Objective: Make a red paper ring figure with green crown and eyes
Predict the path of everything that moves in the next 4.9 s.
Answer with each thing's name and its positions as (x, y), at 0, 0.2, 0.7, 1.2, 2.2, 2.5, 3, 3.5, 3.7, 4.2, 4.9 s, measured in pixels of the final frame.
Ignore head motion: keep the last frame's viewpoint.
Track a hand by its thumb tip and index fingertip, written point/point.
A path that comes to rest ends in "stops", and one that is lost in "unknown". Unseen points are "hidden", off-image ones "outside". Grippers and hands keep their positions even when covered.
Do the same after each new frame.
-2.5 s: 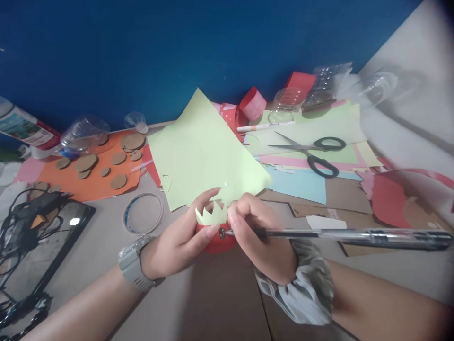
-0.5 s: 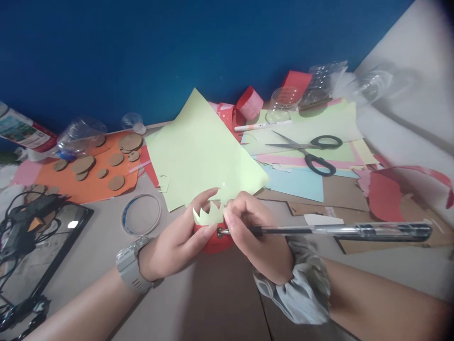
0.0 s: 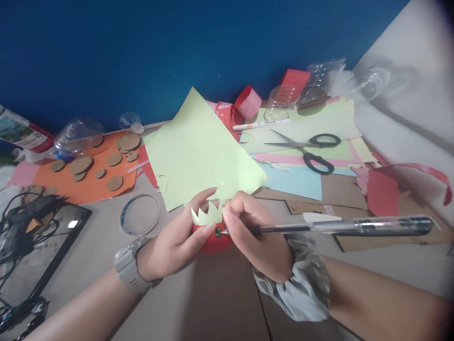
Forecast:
black gel pen with clear barrel: (315, 227) (315, 229) (311, 225) (310, 220) (311, 220) (312, 221) (313, 221) (311, 223) (310, 223) (314, 228) (309, 219)

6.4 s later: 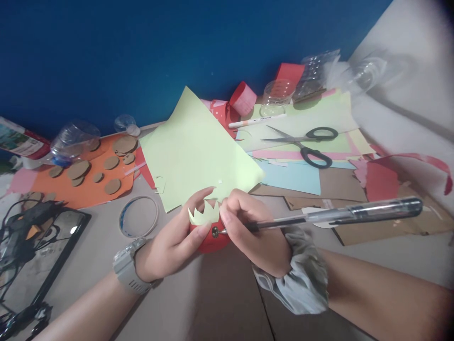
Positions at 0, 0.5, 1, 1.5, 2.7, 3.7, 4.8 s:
black gel pen with clear barrel: (310, 219) (306, 216) (305, 217) (307, 217) (305, 215) (305, 216) (299, 212)

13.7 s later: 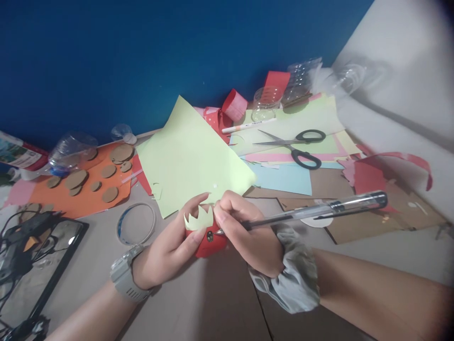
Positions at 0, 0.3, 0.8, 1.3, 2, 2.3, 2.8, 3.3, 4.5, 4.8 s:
black gel pen with clear barrel: (294, 216) (292, 215) (291, 215) (298, 222) (293, 228) (295, 233) (302, 237) (295, 232) (293, 227) (290, 225)
left hand: (204, 227)/(208, 195) (204, 227)/(209, 195) (204, 227)/(207, 195) (201, 223)/(206, 192) (203, 224)/(202, 213) (202, 231)/(214, 237) (209, 244)/(224, 236) (208, 243)/(220, 239) (207, 243)/(215, 243) (207, 242)/(216, 241)
right hand: (215, 207)/(233, 225) (215, 207)/(233, 225) (214, 209)/(233, 228) (218, 208)/(235, 228) (214, 212)/(226, 230) (214, 220)/(227, 236) (214, 222)/(231, 236) (211, 221)/(230, 234) (211, 219)/(229, 232) (212, 217)/(230, 231)

